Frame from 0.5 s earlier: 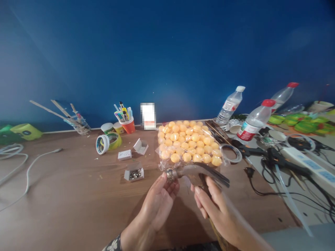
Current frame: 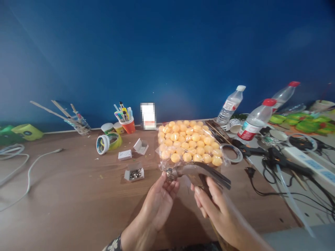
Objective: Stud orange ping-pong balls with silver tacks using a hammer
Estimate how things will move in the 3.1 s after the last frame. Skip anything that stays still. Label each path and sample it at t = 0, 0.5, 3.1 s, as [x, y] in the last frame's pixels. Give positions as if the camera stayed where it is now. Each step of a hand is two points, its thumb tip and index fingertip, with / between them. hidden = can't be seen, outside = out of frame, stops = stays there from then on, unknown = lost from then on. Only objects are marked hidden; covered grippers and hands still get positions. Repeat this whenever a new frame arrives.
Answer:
tack-studded ball: [170, 174] [167, 171] [152, 170]
left hand: [165, 174]/[168, 174] [164, 172]/[169, 172] [146, 167]/[154, 170]

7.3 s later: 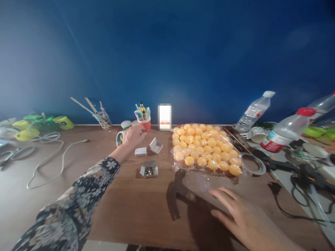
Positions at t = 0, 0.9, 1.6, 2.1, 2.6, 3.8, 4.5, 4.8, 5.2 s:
claw hammer: [198, 202] [192, 196] [177, 182] [183, 187] [183, 187] [186, 174] [186, 176] [187, 176] [185, 182]
open box of silver tacks: [150, 171] [151, 161] [157, 159] [183, 167] [181, 168] [185, 159] stops
bag of orange ping-pong balls: [204, 149] [204, 149] [199, 147] [197, 144] [197, 140] [199, 143] stops
left hand: [145, 134]/[145, 133] [153, 164]/[154, 151] [161, 161]/[158, 148] [179, 172]/[185, 160] [176, 155]/[179, 147] [179, 158]/[182, 159] [188, 143]/[181, 150] [188, 141]/[184, 148] [189, 143]/[187, 143]
right hand: [215, 209]/[207, 196] [200, 206]/[192, 195] [182, 190]/[178, 179] [198, 165]/[196, 165] [205, 159]/[201, 158] [190, 178]/[181, 167] [191, 183]/[181, 171] [194, 182]/[184, 171] [192, 188]/[181, 179]

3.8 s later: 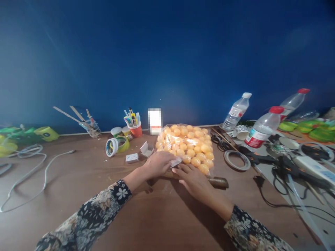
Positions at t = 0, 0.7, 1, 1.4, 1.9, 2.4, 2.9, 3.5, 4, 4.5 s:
claw hammer: [178, 177] [178, 179] [179, 179] [177, 185] [178, 185] [178, 185] [177, 179] [154, 169] stops
orange ping-pong ball: hidden hidden hidden hidden hidden hidden [158, 151] [195, 229] [174, 189] [170, 194]
left hand: [170, 162]/[174, 162] [178, 146]/[173, 154] [178, 144]/[175, 152] [179, 146]/[178, 146] [177, 155]/[183, 153] [173, 155]/[178, 153] [159, 150]/[161, 146] [196, 234]/[209, 242] [171, 189]/[181, 185] [168, 197]/[176, 188]
right hand: [182, 180]/[173, 171] [184, 186]/[174, 175] [186, 184]/[176, 175] [184, 190]/[174, 183] [183, 191]/[173, 183] [183, 191]/[173, 181] [185, 183]/[175, 175] [181, 178]/[183, 182] [169, 169]/[171, 175] [147, 151]/[140, 150]

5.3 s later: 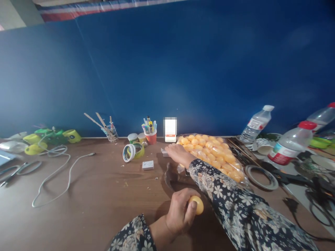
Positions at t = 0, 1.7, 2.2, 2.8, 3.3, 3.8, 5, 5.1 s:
open box of silver tacks: [194, 173] [194, 173] [194, 173] [194, 173] [191, 170] [191, 167] stops
orange ping-pong ball: [196, 205] [194, 204] [195, 205] [195, 203] [196, 202] [196, 204] [180, 168] [180, 168]
empty white box with open flaps: [165, 151] hidden hidden [161, 143] stops
left hand: [196, 203]/[201, 200] [193, 201]/[195, 204] [194, 203]/[195, 206] [194, 200]/[200, 199] [195, 198]/[200, 198] [195, 199]/[200, 198] [178, 168]/[179, 163] [178, 168]/[178, 163]

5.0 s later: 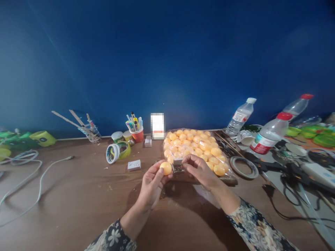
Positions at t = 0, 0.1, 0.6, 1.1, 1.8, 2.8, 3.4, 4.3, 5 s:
left hand: [163, 168]/[165, 163] [163, 168]/[164, 163] [172, 176]/[167, 167] [166, 173]/[166, 165] [173, 179]/[169, 167] [170, 175]/[168, 168] [170, 174]/[167, 164] [174, 177]/[169, 167] [174, 178]/[169, 168]
right hand: [182, 165]/[184, 165] [182, 167]/[184, 167] [180, 173]/[182, 173] [182, 171]/[183, 173] [180, 173]/[180, 173] [179, 175]/[179, 175] [178, 174]/[178, 175] [176, 175]/[177, 176] [177, 176]/[180, 180]

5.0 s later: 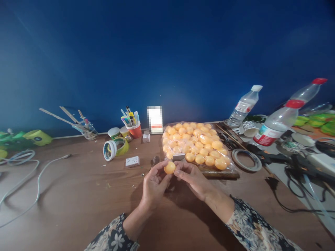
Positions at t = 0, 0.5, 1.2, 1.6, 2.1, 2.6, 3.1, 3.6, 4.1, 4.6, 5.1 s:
silver tack: [175, 170] [175, 170] [175, 171] [175, 171] [175, 171] [171, 169] [168, 168] [165, 167] [163, 166] [161, 165] [166, 166]
left hand: [172, 175]/[167, 164] [172, 175]/[167, 164] [172, 175]/[167, 165] [172, 175]/[168, 165] [172, 175]/[168, 164] [173, 177]/[169, 165] [168, 172]/[167, 167] [160, 165]/[167, 162] [164, 168]/[166, 163] [162, 167]/[163, 159] [167, 172]/[167, 161]
right hand: [175, 173]/[178, 177] [176, 173]/[178, 176] [175, 174]/[178, 177] [175, 175]/[178, 178] [175, 174]/[177, 178] [175, 173]/[182, 173] [175, 173]/[178, 171] [174, 172]/[176, 171] [178, 150]/[177, 152] [182, 165]/[180, 171] [179, 165]/[178, 168]

